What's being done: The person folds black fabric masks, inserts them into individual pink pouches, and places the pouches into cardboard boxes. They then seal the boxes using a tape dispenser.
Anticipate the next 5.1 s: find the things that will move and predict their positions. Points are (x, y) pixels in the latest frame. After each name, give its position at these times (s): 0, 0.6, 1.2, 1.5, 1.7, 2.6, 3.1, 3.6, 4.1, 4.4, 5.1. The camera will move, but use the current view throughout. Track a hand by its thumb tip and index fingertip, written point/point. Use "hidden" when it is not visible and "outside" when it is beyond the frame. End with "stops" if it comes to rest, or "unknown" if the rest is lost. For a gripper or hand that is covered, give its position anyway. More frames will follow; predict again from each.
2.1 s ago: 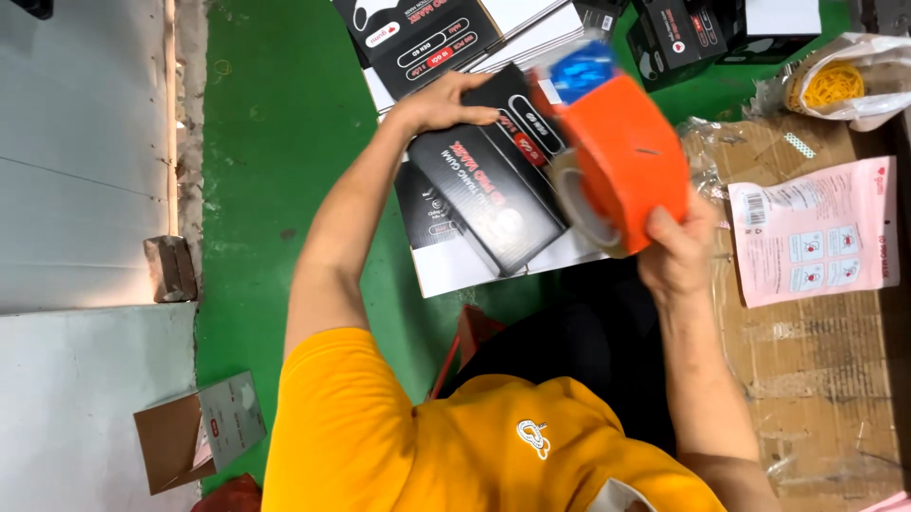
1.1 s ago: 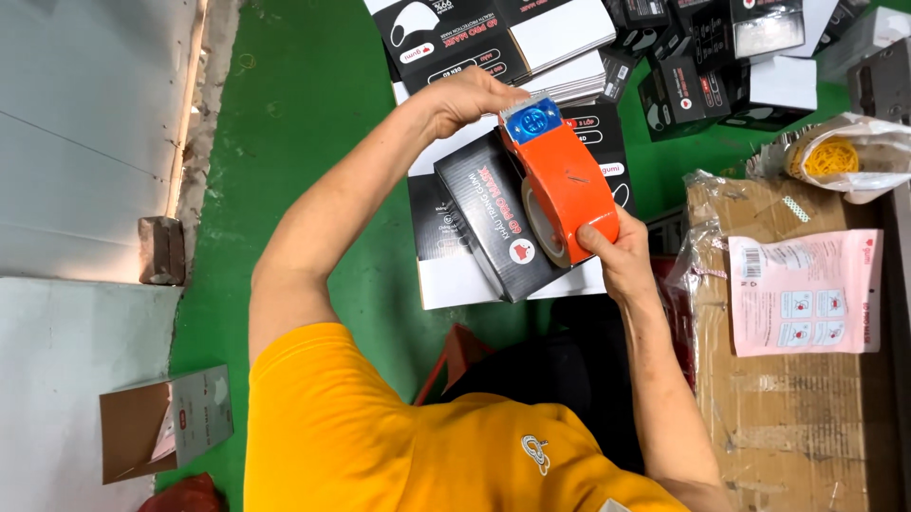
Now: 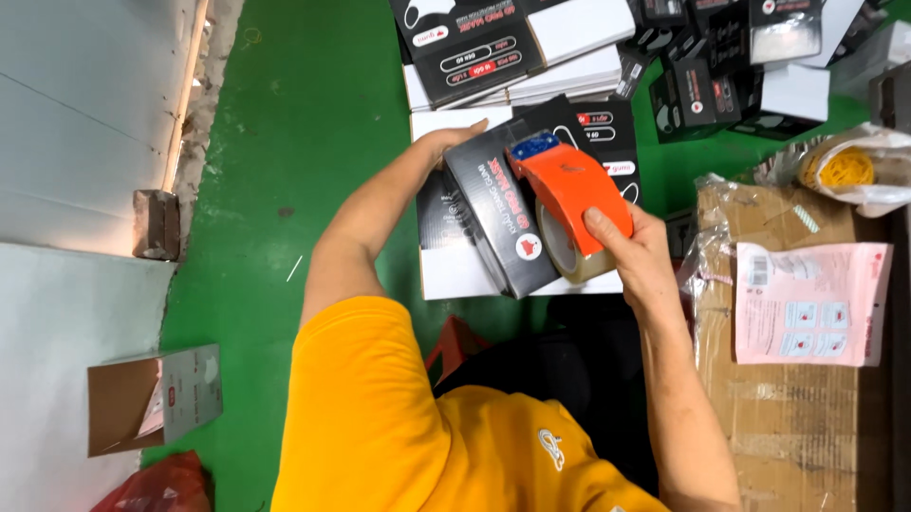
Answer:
orange tape dispenser: (572, 199) (571, 238) (581, 327) (643, 380) (656, 410) (815, 414) (866, 432) outside stops
black printed mask box: (505, 196) (490, 183) (513, 156) (523, 157) (560, 164) hidden hidden hidden hidden hidden hidden
black and white cardboard carton: (455, 249) (455, 249) (455, 249) (455, 249) (455, 249) (455, 249) (575, 115) (571, 148) (621, 104) (562, 160) (559, 171)
left hand: (485, 125)/(494, 161) (467, 126)/(472, 115) (562, 247)/(567, 162) (495, 213)/(534, 163) (516, 228)/(558, 157) (495, 288)/(522, 226) (493, 143)/(491, 124) (548, 119)/(544, 127) (489, 0)/(479, 12) (550, 135)/(513, 124) (528, 129)/outside
right hand: (593, 215)/(583, 208) (586, 243)/(585, 234) (565, 342)/(585, 339) (605, 387)/(620, 364) (619, 418)/(636, 393) (706, 421)/(762, 422) (754, 383)/(848, 397) (685, 14)/(740, 9) (729, 118)/(757, 31) (556, 168)/(573, 127) (659, 140)/(657, 123)

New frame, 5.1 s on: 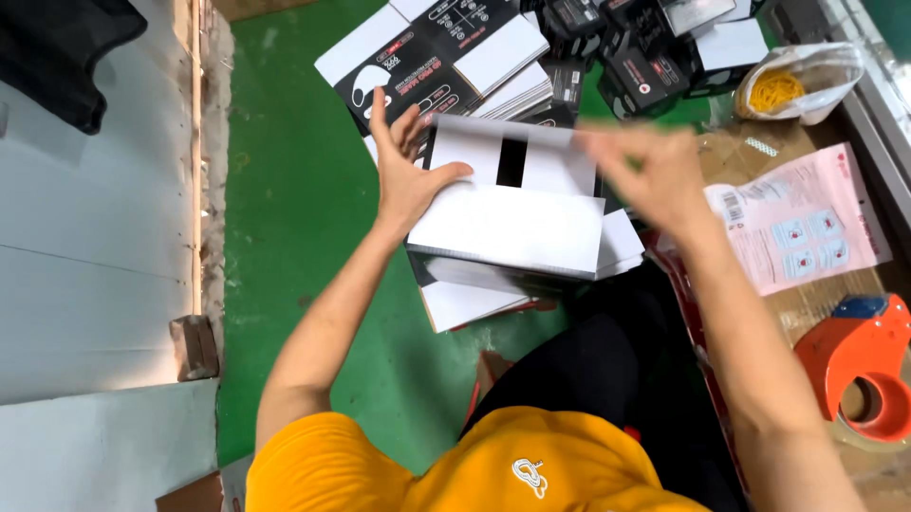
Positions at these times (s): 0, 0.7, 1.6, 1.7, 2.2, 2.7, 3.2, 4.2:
orange tape dispenser: (858, 363) (845, 338) (500, 152) (491, 153) (485, 155) (484, 156) (485, 150) (675, 221)
black and white cardboard carton: (507, 199) (502, 194) (501, 231) (500, 233) (512, 231) (516, 229) (518, 222) (535, 197)
left hand: (476, 172)/(384, 91) (463, 155)/(415, 107) (458, 166)/(437, 126) (443, 164)/(433, 133) (384, 143)/(415, 144) (420, 176)/(428, 169) (427, 198)/(395, 165) (443, 198)/(486, 167)
right hand: (587, 148)/(581, 135) (782, 371)/(846, 380) (572, 135)/(553, 123) (545, 130)/(531, 127) (513, 131)/(508, 131) (505, 133)/(503, 136) (500, 136)/(503, 129) (676, 224)/(714, 216)

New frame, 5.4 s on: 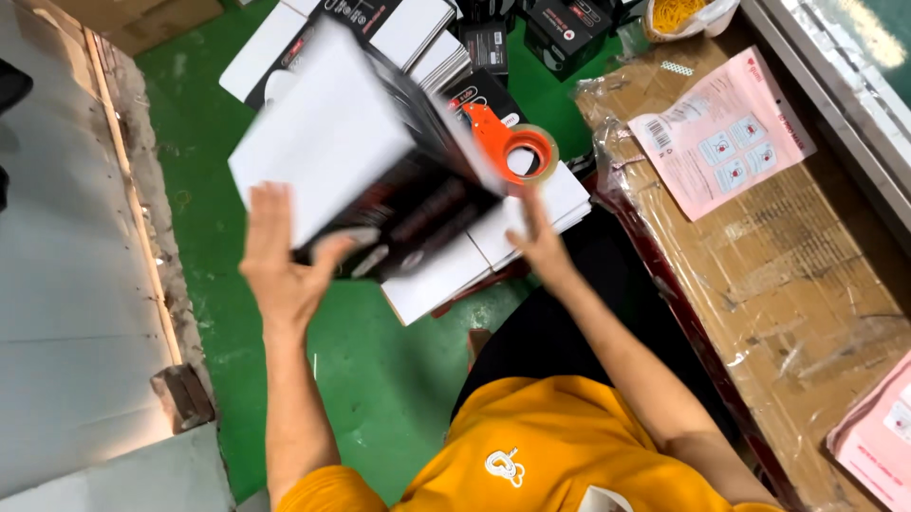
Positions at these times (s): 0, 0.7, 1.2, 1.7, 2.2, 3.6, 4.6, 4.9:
black and white cardboard carton: (367, 156) (363, 168) (383, 173) (380, 146) stops
left hand: (367, 241)/(307, 185) (420, 230)/(387, 167) (417, 261)/(419, 229) (357, 212)/(461, 163) (557, 218)/(720, 243) (726, 292)/(815, 335) (694, 242)/(720, 253) outside
right hand: (508, 230)/(522, 183) (446, 216)/(430, 183) (464, 107)/(464, 88) (556, 119)/(559, 108) (686, 287)/(701, 282) (792, 349)/(822, 352) (745, 322)/(760, 314) outside

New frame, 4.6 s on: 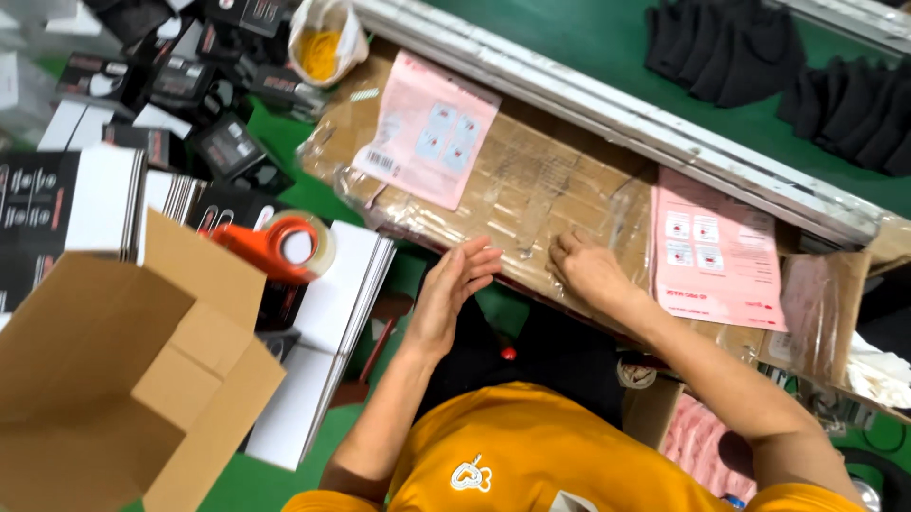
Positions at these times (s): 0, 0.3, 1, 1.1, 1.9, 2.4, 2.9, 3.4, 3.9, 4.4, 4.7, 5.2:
stack of black fabric masks: (723, 51) (723, 51) (783, 13) (746, 45) (583, 229) (584, 211) (623, 201) (593, 199) (604, 188) (622, 266) (888, 349) (858, 358)
left hand: (457, 249)/(487, 239) (590, 132)/(594, 129) (757, 81)/outside (730, 121)/outside (568, 284)/(567, 173) (562, 220)/(538, 152) (509, 168)/(529, 164) (594, 222)/(581, 164) (599, 213)/(597, 181) (615, 274)/(607, 256) (744, 267)/(745, 255) (686, 280)/(693, 278)
right hand: (552, 264)/(557, 250) (690, 96)/(711, 102) (742, 49)/(757, 24) (711, 93)/(733, 56) (593, 230)/(608, 200) (615, 223)/(614, 204) (661, 196)/(678, 171) (638, 192)/(652, 169) (623, 223)/(691, 163) (609, 266)/(662, 205) (834, 336)/(874, 332) (815, 350)/(876, 344)

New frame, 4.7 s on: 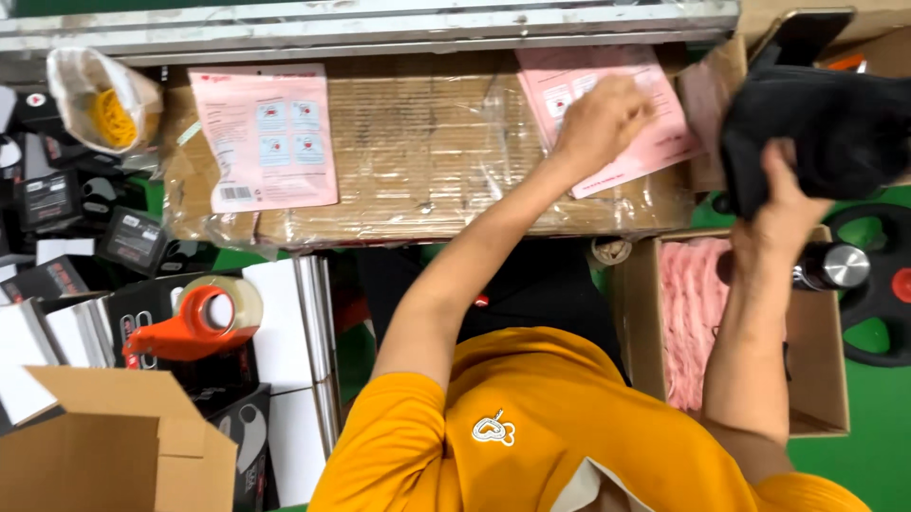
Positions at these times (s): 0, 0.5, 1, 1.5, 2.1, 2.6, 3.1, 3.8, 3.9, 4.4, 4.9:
stack of black fabric masks: (814, 135) (788, 159) (729, 145) (664, 162) hidden hidden hidden hidden hidden hidden hidden
stack of black fabric masks: outside outside outside outside outside outside outside outside outside (427, 121) (435, 168)
pink mask pouch: (609, 114) (607, 110) (647, 129) (628, 195) (541, 199) (532, 185) (462, 183) (292, 154) (283, 162) stops
left hand: (645, 118)/(641, 105) (608, 151)/(614, 146) (646, 135)/(650, 132) (654, 182)/(670, 96) (570, 181)/(565, 149) (538, 160)/(536, 143) (465, 158)/(461, 151) (211, 106)/(144, 108) (182, 113)/(83, 104) (456, 159)/(406, 51) (462, 185)/(420, 100)
right hand: (754, 149)/(793, 125) (739, 175)/(796, 139) (697, 155)/(727, 133) (670, 178)/(671, 155) (599, 194)/(578, 171) (551, 168)/(565, 151) (478, 162)/(493, 157) outside outside (480, 152)/(480, 21) (458, 182)/(457, 98)

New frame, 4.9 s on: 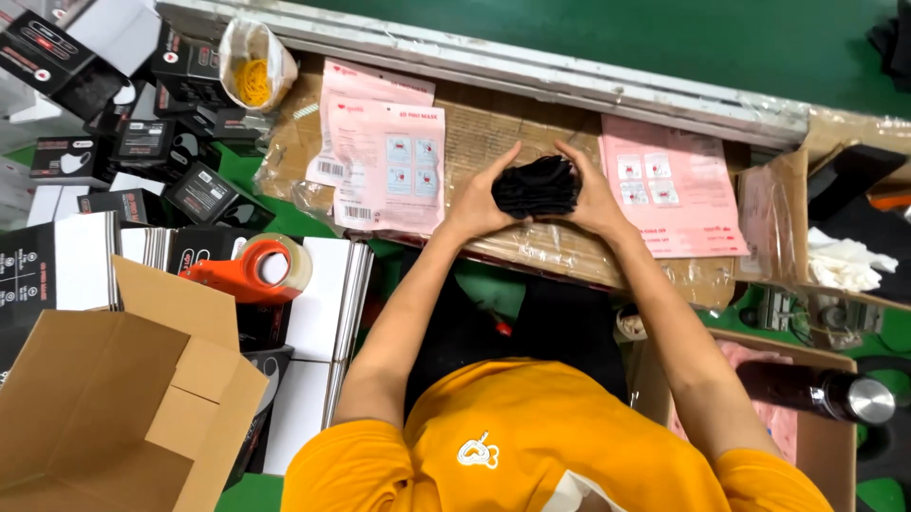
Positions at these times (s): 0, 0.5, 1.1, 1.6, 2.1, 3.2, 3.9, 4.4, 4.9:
stack of black fabric masks: (537, 188) (548, 185) (543, 178) (562, 215) (864, 242) (785, 181) (693, 197) hidden hidden
pink mask pouch: (672, 188) (672, 188) (672, 188) (672, 188) (683, 176) (744, 158) (639, 216) (645, 210) (563, 194)
left hand: (537, 218)/(523, 137) (516, 211)/(505, 162) (526, 210)/(544, 170) (541, 222)/(556, 201) (704, 219)/(702, 208) (715, 158)/(728, 122) (665, 218)/(672, 164) (644, 184)/(643, 172) (572, 124)/(575, 122)
right hand: (533, 215)/(550, 145) (589, 196)/(585, 164) (571, 171)/(584, 144) (549, 211)/(596, 144) (821, 245)/(869, 235) (757, 193)/(807, 169) (675, 219)/(666, 194) (664, 195)/(671, 172) (633, 181)/(649, 182)

